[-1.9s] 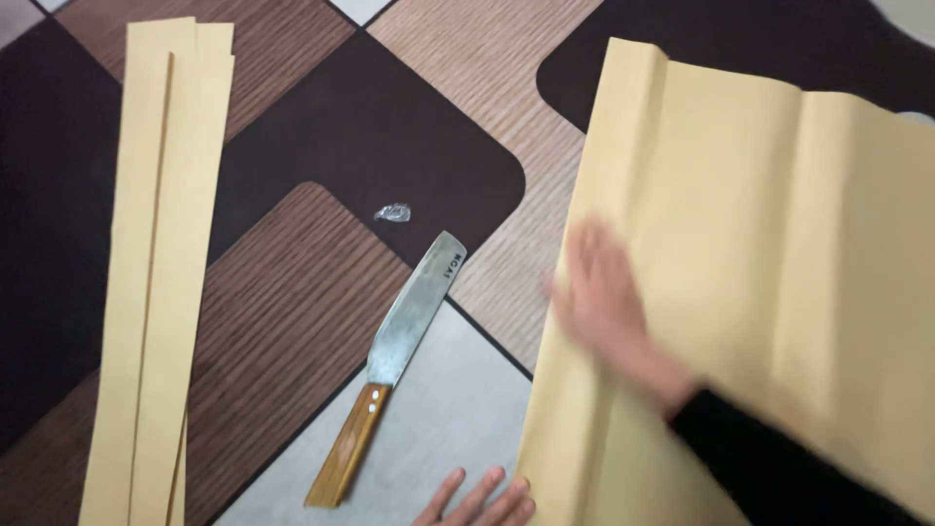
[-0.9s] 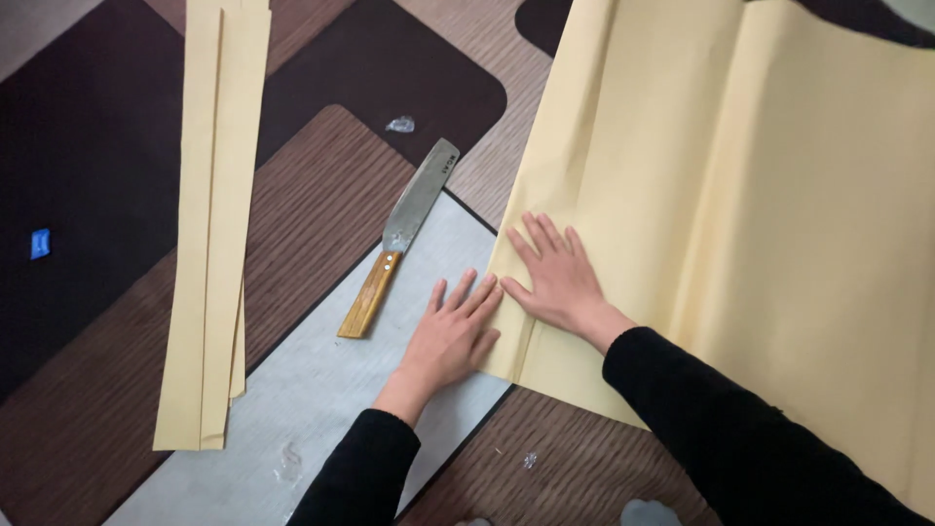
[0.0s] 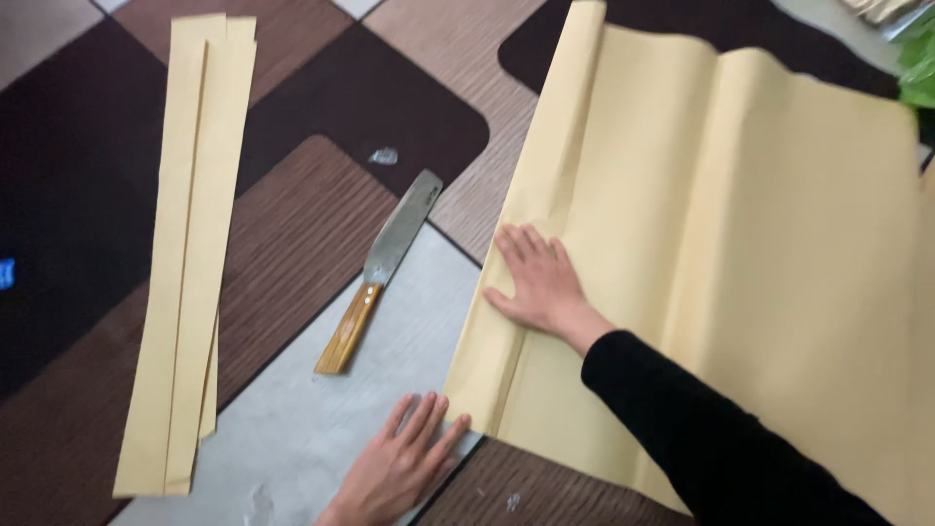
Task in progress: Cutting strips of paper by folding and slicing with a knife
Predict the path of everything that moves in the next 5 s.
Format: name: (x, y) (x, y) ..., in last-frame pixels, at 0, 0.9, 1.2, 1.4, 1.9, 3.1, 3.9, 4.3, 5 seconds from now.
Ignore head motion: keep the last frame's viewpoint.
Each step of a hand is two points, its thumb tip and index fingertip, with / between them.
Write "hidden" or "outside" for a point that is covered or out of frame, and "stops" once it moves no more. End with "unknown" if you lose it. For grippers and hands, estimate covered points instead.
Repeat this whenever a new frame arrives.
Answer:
knife with wooden handle: (380, 272) (376, 280) (418, 451) (454, 508) (439, 482) (429, 443) (428, 432) (422, 433) (414, 413)
left hand: (455, 461)/(466, 419) (375, 324)/(349, 300) (402, 498)/(390, 464) outside/(418, 509) outside/(410, 501) (432, 474)/(411, 451) (432, 454)/(410, 432) (424, 456)/(406, 433) (409, 444)/(391, 418)

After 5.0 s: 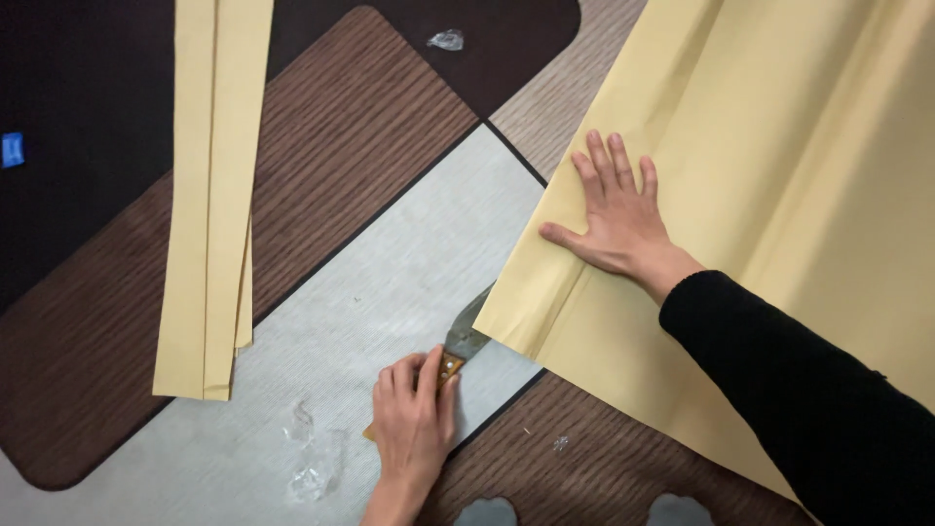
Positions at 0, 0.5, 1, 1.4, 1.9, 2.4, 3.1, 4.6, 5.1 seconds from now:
knife with wooden handle: (462, 345) (475, 284) (484, 249) (484, 249) (495, 245) (516, 215) (534, 175) (578, 84) (587, 84)
left hand: (455, 376)/(437, 348) (466, 315)/(454, 284) (529, 296)/(532, 272) (541, 297)/(541, 282) (487, 270)/(471, 243) (509, 239)/(494, 211) (524, 202)/(510, 172) (576, 115)/(564, 73) (579, 113)/(566, 79)
right hand: (539, 227)/(575, 151) (540, 231)/(583, 145) (578, 163)/(582, 152) (627, 48)/(639, 51) (627, 47)/outside (630, 47)/(649, 2) (636, 35)/outside outside outside

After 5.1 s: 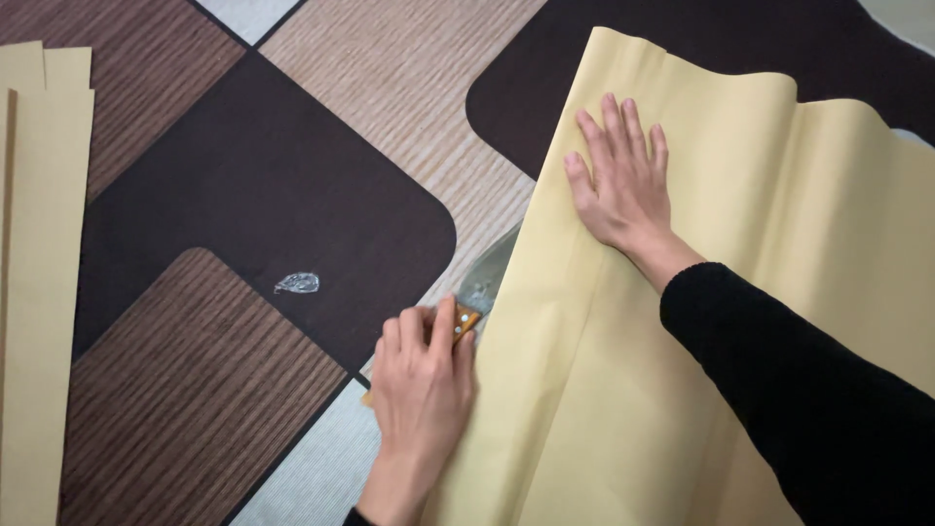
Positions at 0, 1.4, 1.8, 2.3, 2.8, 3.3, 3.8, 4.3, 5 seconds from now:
knife with wooden handle: (475, 298) (396, 240) (327, 395) (315, 404) stops
large yellow paper sheet: (745, 278) (745, 278) (745, 278) (745, 278) (745, 278) (745, 278) (745, 278) (669, 322) (663, 336)
folded yellow paper strip: hidden (514, 336) (514, 336) (514, 336) (489, 312) (226, 324) (30, 445) outside outside
left hand: (470, 335)/(449, 298) (380, 290)/(356, 262) (319, 450)/(288, 427) (399, 501)/(385, 490) (398, 505)/(368, 431) outside/(162, 501) outside outside outside
right hand: (572, 156)/(580, 111) (562, 156)/(588, 113) (564, 172)/(586, 174) (531, 524)/(545, 464) outside/(541, 479) outside/(538, 470) outside/(510, 481) outside/(492, 496) outside/(483, 510)

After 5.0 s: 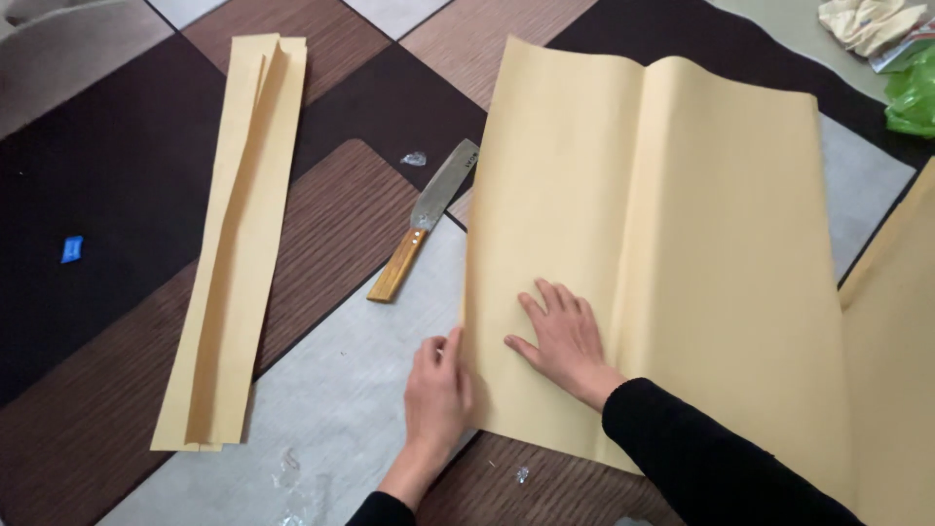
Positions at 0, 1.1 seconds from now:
large yellow paper sheet: (654, 263) (667, 278)
left hand: (459, 376)/(459, 334) (499, 396)/(510, 353)
right hand: (508, 340)/(522, 298) (541, 334)/(559, 353)

